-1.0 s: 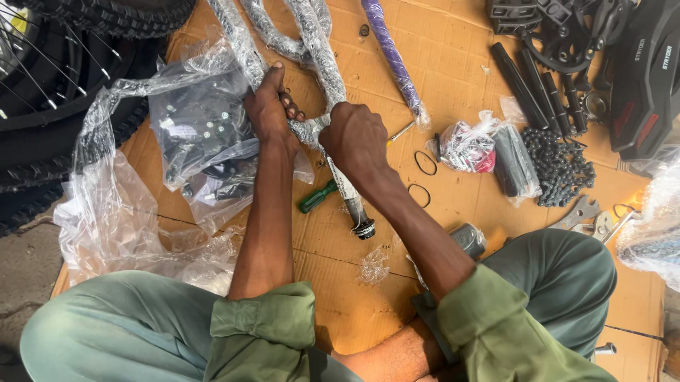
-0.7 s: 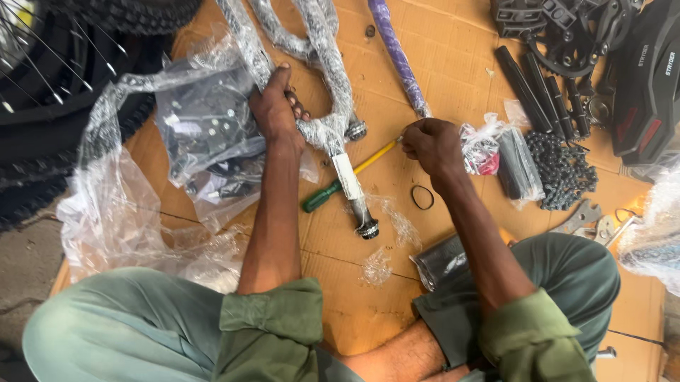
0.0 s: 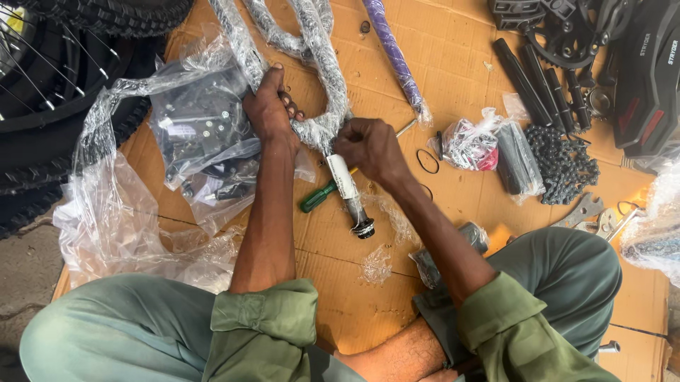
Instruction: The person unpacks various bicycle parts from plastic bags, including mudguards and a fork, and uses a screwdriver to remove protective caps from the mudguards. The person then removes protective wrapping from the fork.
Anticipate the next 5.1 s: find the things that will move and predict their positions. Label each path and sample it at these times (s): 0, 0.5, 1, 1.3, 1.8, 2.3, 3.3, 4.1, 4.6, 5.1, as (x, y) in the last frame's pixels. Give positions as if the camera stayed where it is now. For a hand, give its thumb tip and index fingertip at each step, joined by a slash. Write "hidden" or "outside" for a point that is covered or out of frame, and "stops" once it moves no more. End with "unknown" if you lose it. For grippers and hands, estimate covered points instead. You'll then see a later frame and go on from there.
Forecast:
plastic-wrapped bicycle fork: (317, 127) (321, 125) (319, 127) (327, 122) (355, 109) (357, 111) (363, 83) (376, 91) (372, 108) (371, 110)
white paper label scrap: (341, 176) (341, 176) (341, 176) (348, 159) (371, 157) (392, 156) (370, 168) (355, 197) (355, 197) hidden
left hand: (277, 65)/(277, 85) (278, 65)/(277, 81) (276, 66)/(277, 83) (285, 59)/(279, 71) (311, 53)/(302, 66) (304, 59)/(299, 69) (314, 7)/(322, 31) (321, 27)/(326, 54) (321, 51)/(314, 61) (321, 52)/(320, 56)
right hand: (340, 143)/(340, 148) (347, 142)/(341, 144) (344, 150)/(347, 150) (338, 159)/(354, 154) (382, 139)/(387, 139) (392, 139)/(400, 150) (377, 168)/(370, 165) (420, 137)/(435, 129) (418, 148)/(426, 151) (409, 151)/(427, 158)

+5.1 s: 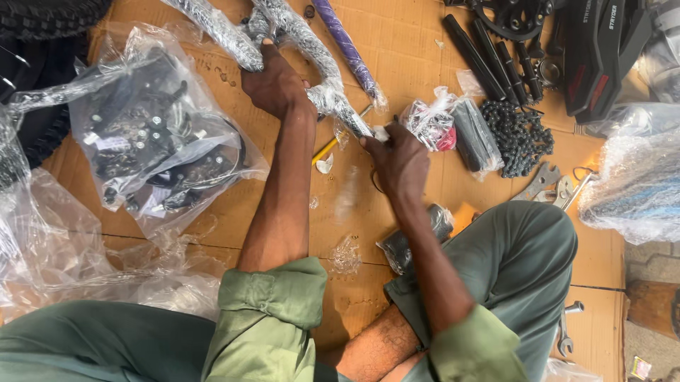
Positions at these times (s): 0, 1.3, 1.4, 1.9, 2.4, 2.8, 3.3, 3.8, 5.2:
plastic-wrapped bicycle fork: (325, 98) (294, 99) (292, 99) (306, 83) (282, 106) (283, 99) (283, 113) (290, 105) (291, 103)
strip of clear plastic wrap: hidden (350, 176) (348, 175) (300, 152) (270, 209) stops
left hand: (263, 40)/(265, 45) (233, 27)/(240, 53) (232, 24)/(238, 51) (242, 16)/(251, 40) (223, 30)/(226, 62) (222, 21)/(224, 49) (225, 35)/(229, 66) (242, 30)/(247, 39) (229, 11)/(243, 46)
right hand: (368, 137)/(387, 143) (350, 148)/(350, 156) (348, 145)/(343, 157) (287, 176)/(290, 178) (398, 136)/(383, 129) (365, 137)/(348, 136) (339, 136)/(344, 139) (322, 114)/(315, 110) (304, 30)/outside

